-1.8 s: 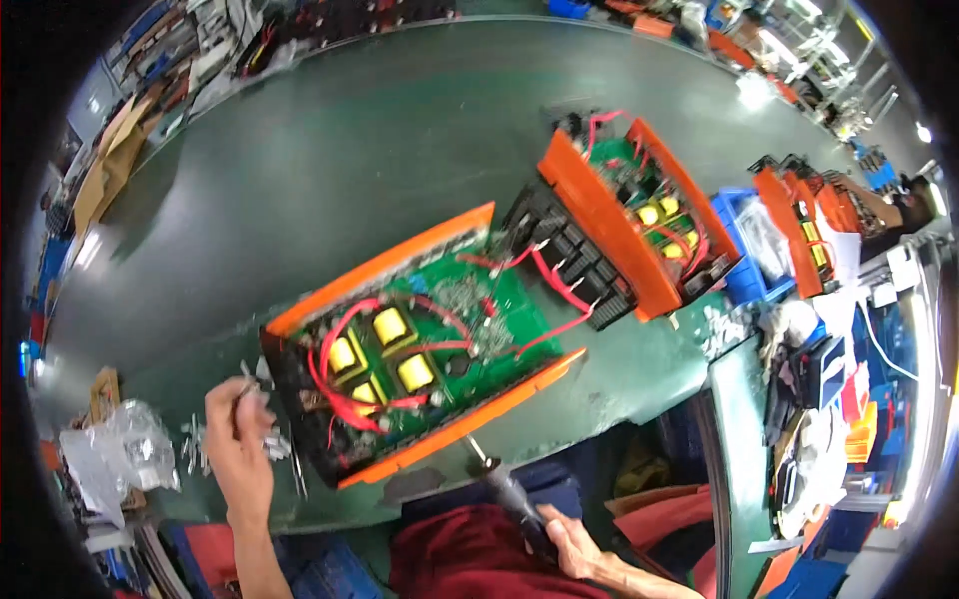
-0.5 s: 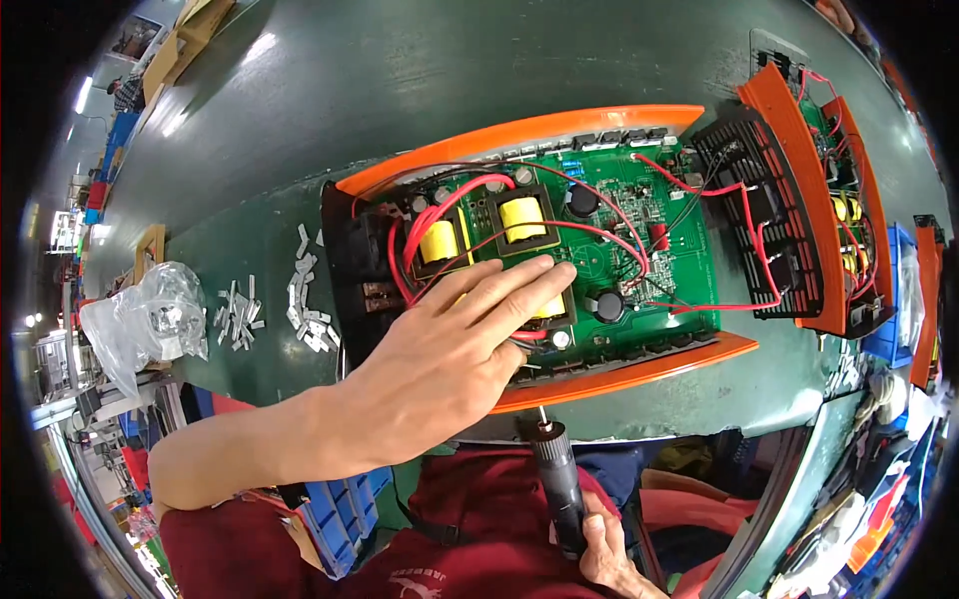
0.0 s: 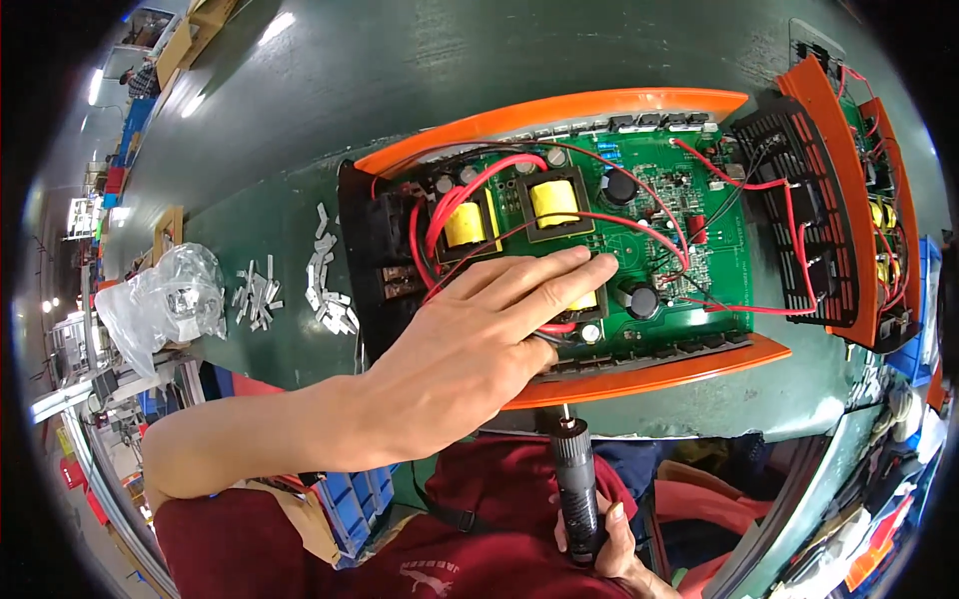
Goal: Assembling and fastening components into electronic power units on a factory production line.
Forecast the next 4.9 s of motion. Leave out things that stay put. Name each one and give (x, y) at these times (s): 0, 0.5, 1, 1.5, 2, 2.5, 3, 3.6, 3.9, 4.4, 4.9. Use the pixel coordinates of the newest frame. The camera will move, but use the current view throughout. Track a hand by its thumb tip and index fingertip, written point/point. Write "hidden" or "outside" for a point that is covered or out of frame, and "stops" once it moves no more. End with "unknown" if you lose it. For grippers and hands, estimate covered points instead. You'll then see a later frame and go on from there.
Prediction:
black electric screwdriver: (575, 482) (579, 481) (659, 462) (642, 459) (628, 466) (619, 478) (620, 482) (644, 472) (689, 444) (651, 458) (655, 464)
thin red wire: (592, 216) (592, 216) (592, 216) (592, 216) (592, 216) (584, 290) (569, 357) (613, 297) (584, 277) (584, 277) (578, 305)
small metal clip: hidden hidden hidden (332, 271) (449, 301) (630, 349) hidden hidden hidden hidden hidden
small metal clip: hidden hidden hidden hidden hidden hidden hidden hidden hidden (333, 286) (686, 350)
left hand: (533, 377)/(532, 366) (537, 380)/(539, 366) (335, 304)/(334, 277) (305, 285)/(303, 279) (574, 380)/(606, 360) (598, 351)/(596, 336) (599, 366)/(603, 343) (593, 371)/(600, 350) (345, 320)/(336, 298) (330, 300)/(331, 279) (640, 357)/(657, 342)
right hand: (621, 503)/(549, 496) (612, 498)/(539, 494) (674, 487)/(636, 474) (662, 501)/(631, 483) (643, 503)/(635, 470) (658, 511)/(601, 497) (664, 507)/(597, 496) (667, 493)/(605, 490) (700, 481)/(664, 462) (672, 502)/(648, 464) (681, 503)/(649, 472)

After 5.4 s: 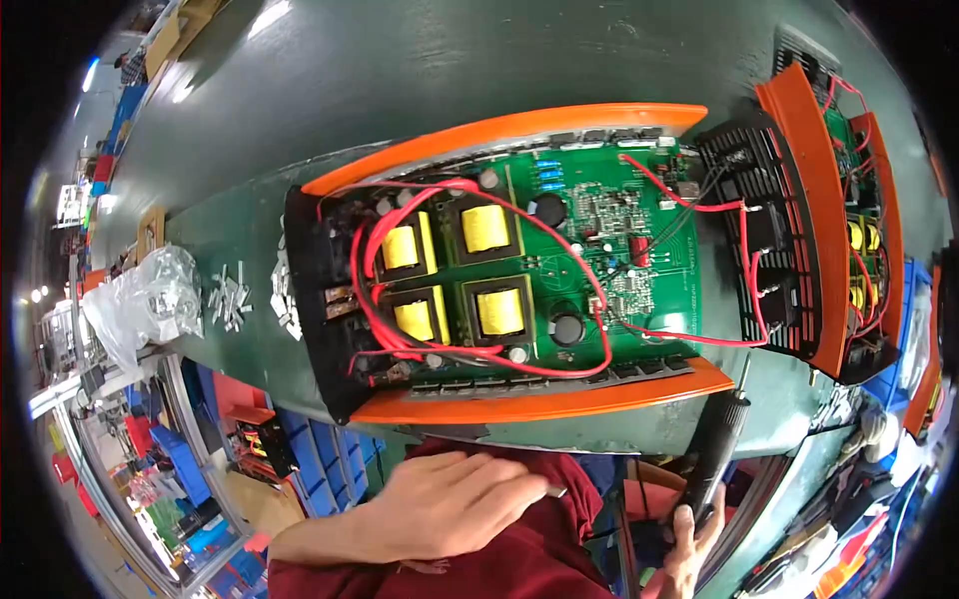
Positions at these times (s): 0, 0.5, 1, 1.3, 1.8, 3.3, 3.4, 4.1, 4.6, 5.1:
black electric screwdriver: (710, 461) (765, 398) (765, 398) (765, 398) (765, 398) (765, 398) (765, 398) (765, 398) (765, 398) (770, 387)
thin red wire: (517, 365) (517, 365) (517, 365) (517, 365) (517, 365) (492, 430) (490, 420) (525, 343) (534, 287) (534, 287)
small metal clip: (554, 491) (587, 409) (587, 414) (587, 417) (587, 417) hidden hidden hidden hidden hidden
left hand: (519, 489)/(532, 480) (571, 444)/(574, 417) (620, 377)/(615, 366) (608, 378)/(609, 375) (565, 354)/(546, 337) (591, 412)/(575, 360) (589, 411)/(574, 359) (581, 459)/(585, 445) (585, 430)/(594, 390) (329, 367)/(317, 351)
right hand: (681, 509)/(702, 476) (770, 442)/(790, 420) (654, 406)/(646, 391) (635, 354)/(598, 344) (604, 345)/(594, 332) (646, 389)/(634, 366) (643, 388)/(632, 368) (683, 375)/(663, 349) (785, 448)/(795, 433) (759, 453)/(775, 446)

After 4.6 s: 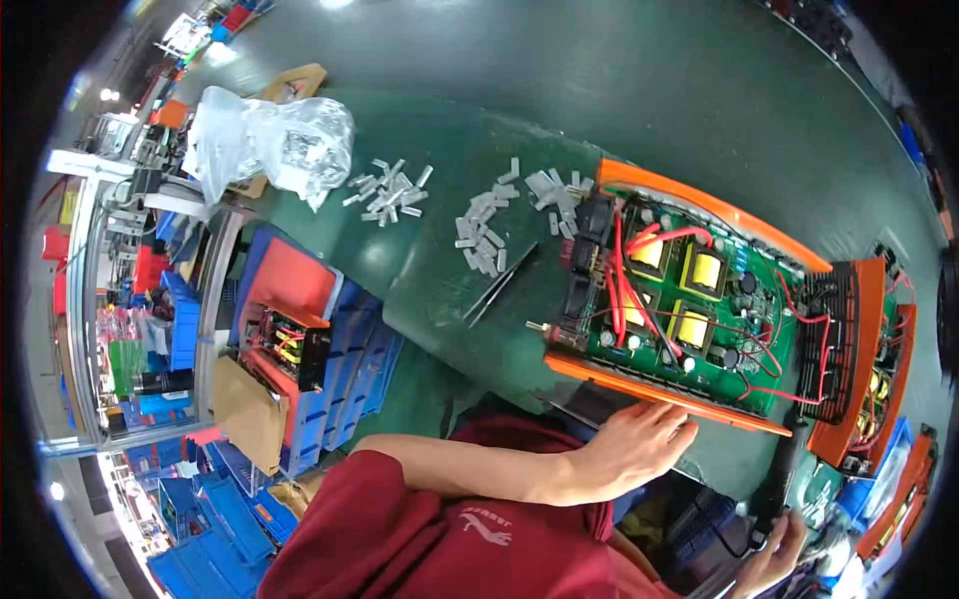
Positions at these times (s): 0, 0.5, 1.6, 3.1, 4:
black electric screwdriver: (775, 482) (781, 474) (643, 504) (643, 509) (672, 499)
thin red wire: (712, 323) (712, 323) (712, 323) (666, 387) (711, 353)
left hand: (662, 452)/(685, 421) (518, 307)/(524, 287) (473, 181)/(490, 167) (700, 403)/(703, 399) (395, 200)/(390, 186)
right hand: (783, 518)/(791, 511) (762, 519)/(770, 521) (599, 534)/(620, 527) (669, 532)/(617, 519) (677, 533)/(653, 512)

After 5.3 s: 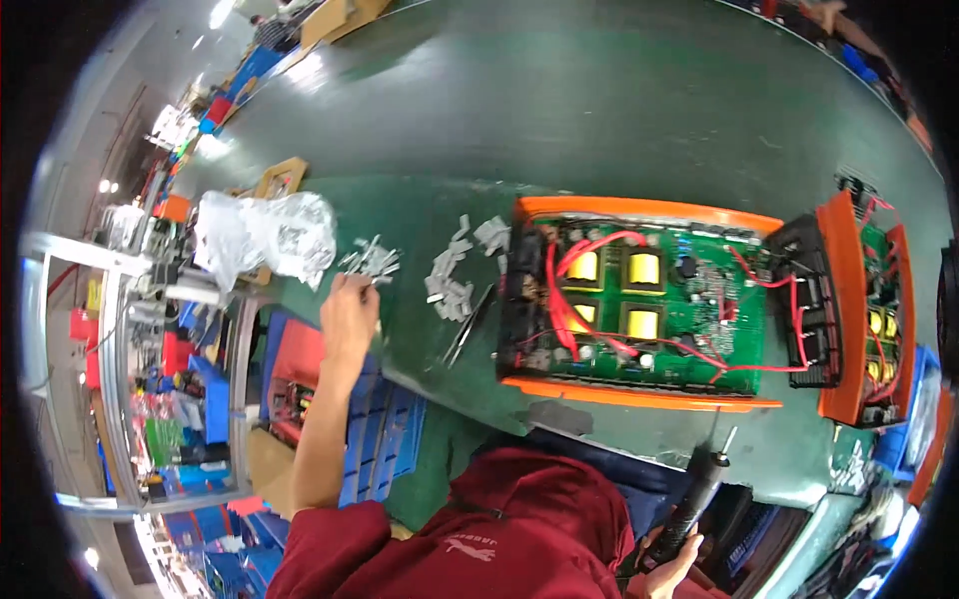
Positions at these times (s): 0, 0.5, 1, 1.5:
small metal bar: hidden (380, 246) (386, 259) (342, 260)
left hand: (366, 289)/(366, 281) (362, 266)/(358, 255) (376, 271)/(373, 260) (330, 264)/(327, 253)

